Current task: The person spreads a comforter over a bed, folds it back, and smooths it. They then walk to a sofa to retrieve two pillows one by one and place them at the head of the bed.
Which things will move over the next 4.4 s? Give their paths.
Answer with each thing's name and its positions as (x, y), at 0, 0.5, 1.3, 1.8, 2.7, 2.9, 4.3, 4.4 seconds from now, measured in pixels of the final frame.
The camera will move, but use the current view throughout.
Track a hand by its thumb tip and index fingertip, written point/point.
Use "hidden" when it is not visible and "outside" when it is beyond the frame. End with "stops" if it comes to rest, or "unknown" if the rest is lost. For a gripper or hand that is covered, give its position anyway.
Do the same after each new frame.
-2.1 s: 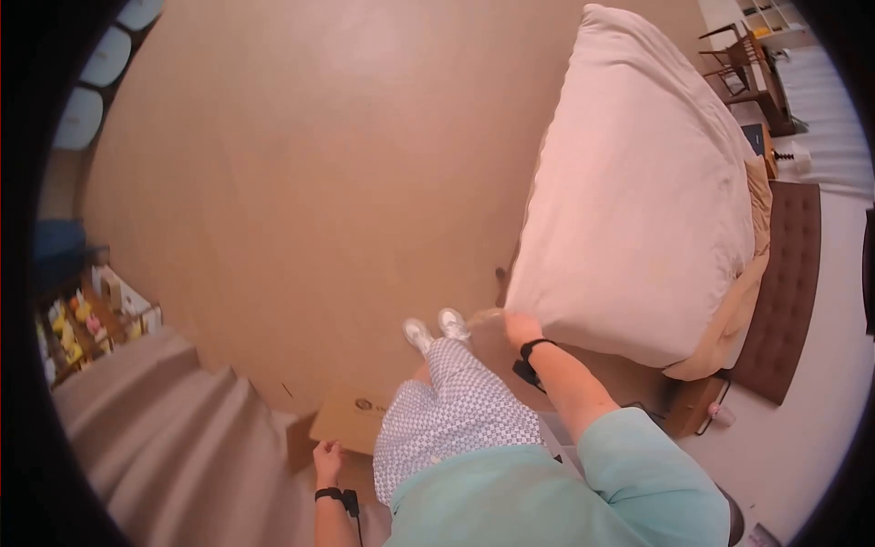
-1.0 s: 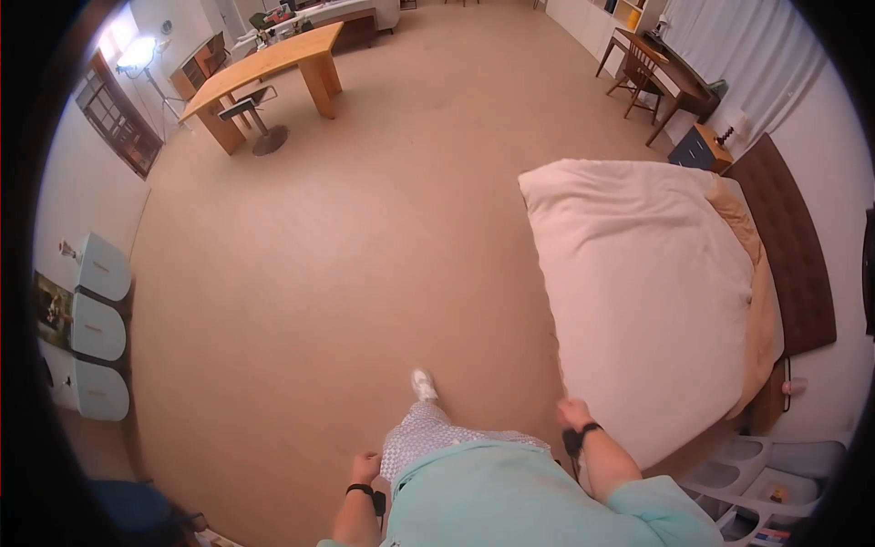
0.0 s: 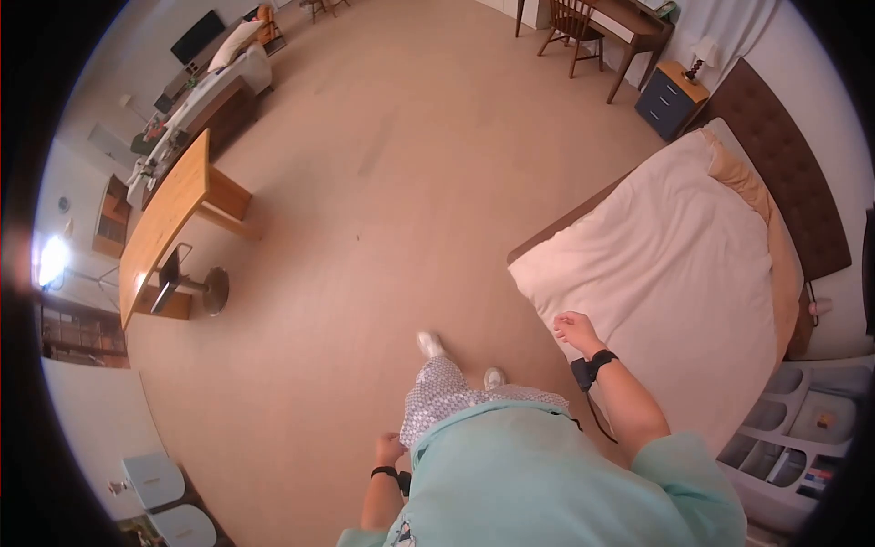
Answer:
pale pink and peach comforter: (677, 280) (677, 280) (677, 280) (677, 280) (677, 280) (677, 280) (740, 200) (739, 201)
left hand: (399, 435)/(403, 435) (354, 242)/(355, 245) (435, 117)/(436, 119) (538, 69)/(536, 70) (685, 102)/(691, 107) (701, 122)/(713, 130) (716, 128)/(722, 136) (710, 129)/(717, 139)
right hand: (558, 322)/(556, 324) (556, 289)/(554, 293) (577, 148)/(574, 150) (578, 155)/(576, 157) (691, 143)/(689, 144) (693, 136)/(688, 140) (702, 112)/(700, 119) (700, 110)/(699, 116)

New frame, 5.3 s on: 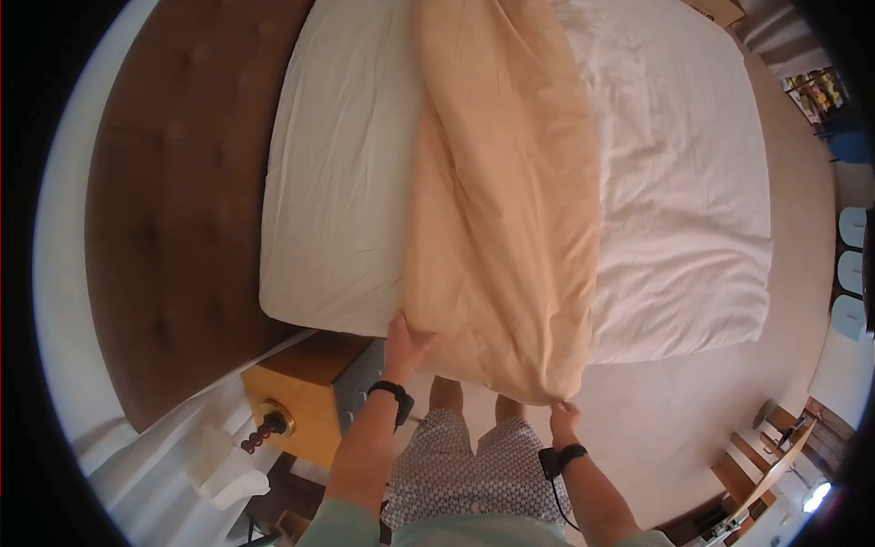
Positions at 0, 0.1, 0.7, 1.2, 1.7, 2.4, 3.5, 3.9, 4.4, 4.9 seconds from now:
pale pink and peach comforter: (595, 178) (595, 174) (580, 173) (579, 181) (581, 189) (659, 165) (613, 179) (603, 209) (613, 208) (632, 139)
left hand: (429, 333)/(406, 310) (430, 329)/(412, 309) (379, 345)/(380, 343) (355, 352)/(359, 359) (453, 309)/(439, 294) (528, 68)/(523, 71) (424, 353)/(391, 332) (417, 356)/(407, 345) (407, 358)/(402, 353) (458, 391)/(455, 378)
right hand: (551, 398)/(557, 400) (568, 383)/(585, 384) (540, 359)/(550, 357) (539, 362)/(551, 362) (532, 377)/(539, 371) (551, 381)/(558, 363) (581, 380)/(589, 369) (574, 371)/(580, 364) (566, 447)/(580, 434) (589, 487)/(592, 481)

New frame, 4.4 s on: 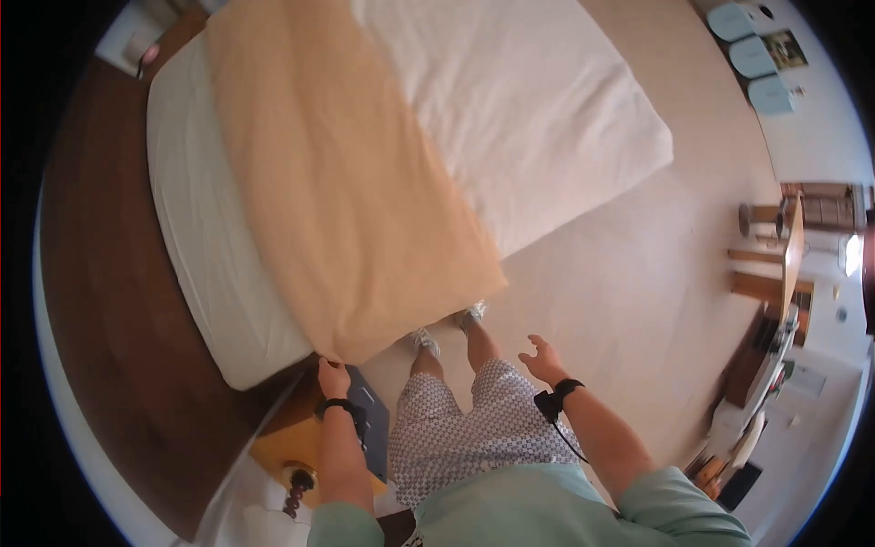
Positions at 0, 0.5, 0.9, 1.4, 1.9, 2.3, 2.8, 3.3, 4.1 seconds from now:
pale pink and peach comforter: (424, 130) (430, 65) (430, 65) (430, 65) (430, 65) (430, 65) (683, 59) (701, 56) (706, 86)
left hand: (338, 360)/(333, 358) (374, 359)/(367, 350) (452, 361)/(434, 352) (611, 304)/(600, 299) (701, 268)/(693, 266) (701, 224)/(695, 218) (663, 148)/(659, 146) (678, 145)/(679, 146) (709, 217)/(705, 218)
right hand: (521, 355)/(531, 336) (577, 379)/(580, 372) (617, 420)/(614, 417) (642, 419)/(637, 417) (689, 398)/(684, 398) (735, 357)/(731, 357) (745, 305)/(741, 307) (746, 294)/(742, 295) (724, 357)/(719, 359)

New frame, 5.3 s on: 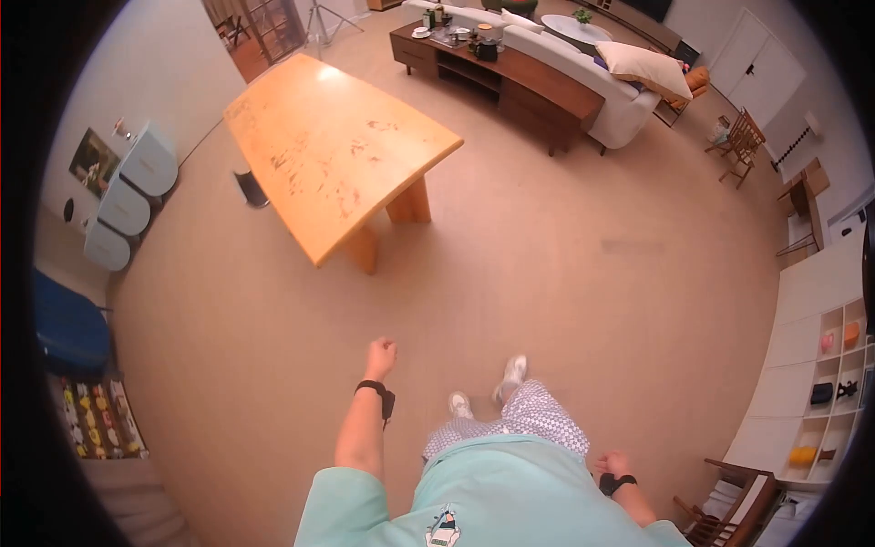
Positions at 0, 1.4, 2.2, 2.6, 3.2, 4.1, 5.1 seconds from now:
pale pink pillow: (643, 68) (643, 68) (643, 68) (648, 70) (688, 61) (693, 283) (569, 540)
left hand: (395, 348)/(396, 347) (522, 113)/(522, 117) (617, 59)/(606, 65) (627, 56)/(626, 65) (695, 58)/(695, 61) (735, 203)/(732, 229) (668, 499)/(658, 495)
right hand: (604, 452)/(602, 452) (628, 233)/(628, 236) (674, 135)/(674, 136) (668, 146)/(665, 149) (676, 153)/(675, 157) (626, 257)/(635, 274) outside

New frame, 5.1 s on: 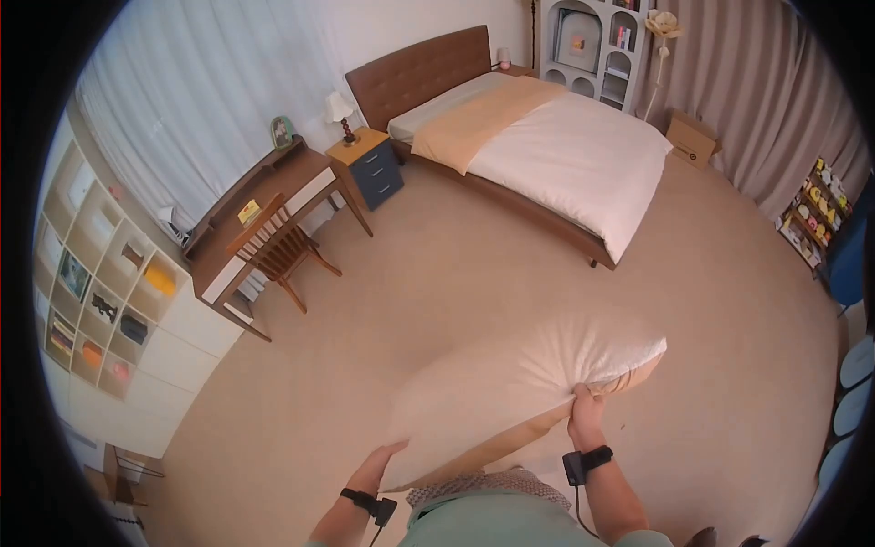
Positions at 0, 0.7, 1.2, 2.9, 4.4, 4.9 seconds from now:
pale pink pillow: (520, 390) (519, 164) (452, 161) (426, 100) stops
left hand: (404, 443)/(414, 444) (406, 194)/(426, 199) (410, 130)/(407, 135) (401, 109)/(397, 114) (440, 136)/(442, 136) (478, 157)/(476, 157)
right hand: (578, 387)/(579, 390) (546, 162)/(546, 157) (495, 139)/(491, 139) (477, 153)/(475, 154) (416, 198)/(417, 201) (403, 233)/(403, 236)

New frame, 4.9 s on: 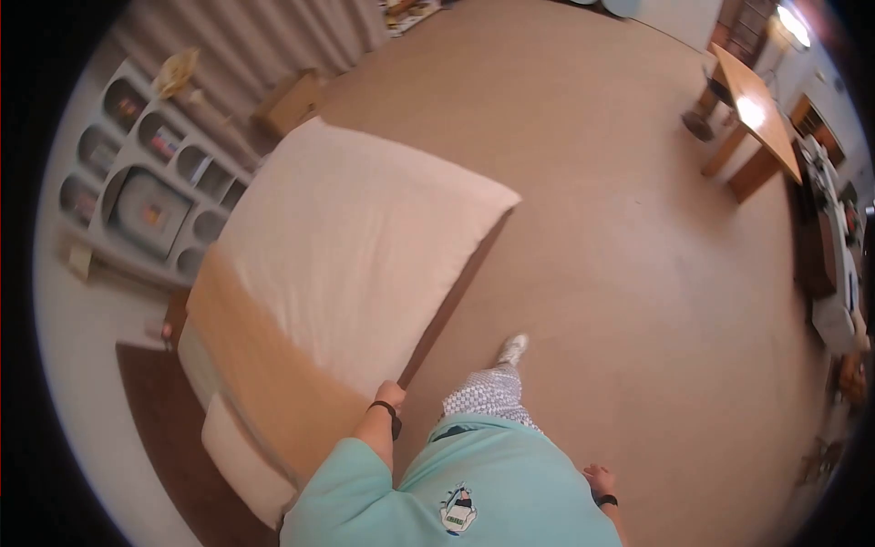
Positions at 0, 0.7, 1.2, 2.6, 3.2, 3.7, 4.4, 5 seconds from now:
left hand: (403, 392)/(401, 396) (616, 245)/(614, 245) (690, 257)/(685, 258) (815, 277)/(812, 277) (836, 290)/(835, 290) (843, 306)/(841, 306) (851, 321)/(850, 321) (845, 379)/(844, 380)
right hand: (594, 465)/(591, 464) (651, 437)/(646, 437) (754, 374)/(751, 373) (830, 365)/(829, 364) (832, 373)/(830, 373) (848, 378)/(847, 377) unknown

